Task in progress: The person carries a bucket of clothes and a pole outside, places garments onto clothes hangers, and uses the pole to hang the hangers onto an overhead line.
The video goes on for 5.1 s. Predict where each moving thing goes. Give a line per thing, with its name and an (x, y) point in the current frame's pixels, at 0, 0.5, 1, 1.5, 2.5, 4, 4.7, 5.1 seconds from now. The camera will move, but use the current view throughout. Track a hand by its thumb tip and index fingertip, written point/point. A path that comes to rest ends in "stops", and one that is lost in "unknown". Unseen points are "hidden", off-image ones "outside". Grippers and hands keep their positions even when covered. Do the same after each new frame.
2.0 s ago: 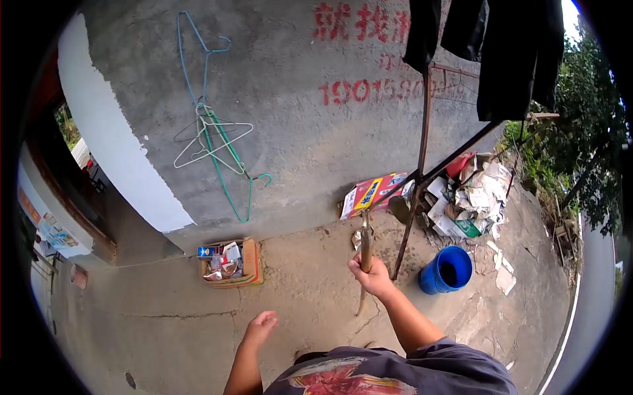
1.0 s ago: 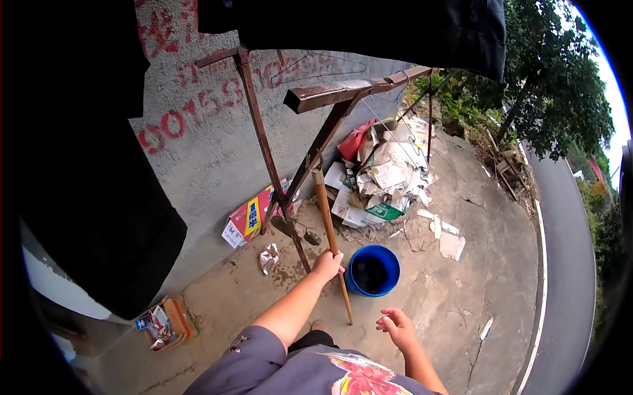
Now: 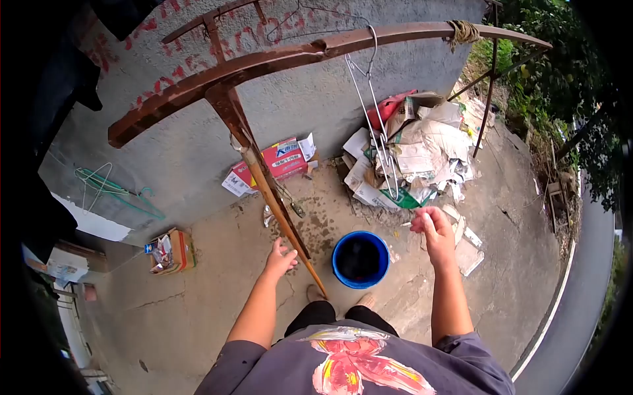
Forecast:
black garment: (358, 261) (358, 261) (358, 261) (369, 257) (379, 303) (164, 354) (104, 278) (90, 269)
left hand: (295, 251)/(284, 240) (320, 304)/(319, 302) (325, 333)/(312, 311) (324, 333)/(309, 313) (362, 314)/(363, 304) (188, 370)/(185, 357) (111, 302)/(111, 299) (85, 280)/(86, 277)
right hand: (421, 217)/(416, 216) (374, 284)/(375, 286) (368, 265)/(375, 266) (367, 266)/(369, 264) (393, 305)/(383, 293) (132, 341)/(132, 343) (84, 247)/(82, 246) (83, 233)/(84, 231)

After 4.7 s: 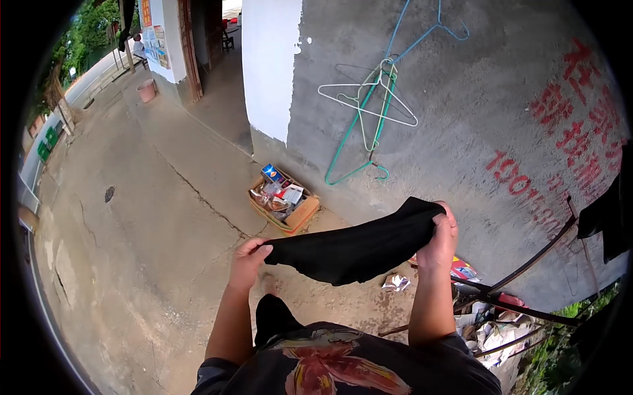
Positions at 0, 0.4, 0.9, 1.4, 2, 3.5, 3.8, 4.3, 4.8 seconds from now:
black garment: (354, 252) (300, 177) (273, 145) (237, 175) (263, 175) (278, 159) (280, 148) (278, 143) (292, 160)
thin dark wire hanger: (368, 73) (368, 73) (368, 73) (391, 78) (376, 87) (430, 81) (414, 70) (355, 68) (345, 83)
bunch of blue, white and pale green hangers: (384, 77) (384, 77) (384, 77) (384, 77) (384, 77) (379, 98) (346, 112) (314, 140) (315, 140)
left hand: (269, 248)/(272, 244) (240, 149)/(247, 149) (238, 133)/(251, 141) (224, 153)/(234, 157) (239, 160)/(249, 164) (272, 139)/(277, 141) (290, 121)/(290, 115) (320, 116)/(316, 109) (319, 124)/(319, 121)
right hand: (432, 218)/(427, 209) (398, 164)/(391, 157) (374, 97)/(374, 94) (402, 78)/(401, 75) (382, 72)/(377, 71) (413, 60)/(411, 68) (390, 61)/(390, 71) (326, 70)/(331, 76) (335, 84)/(345, 85)

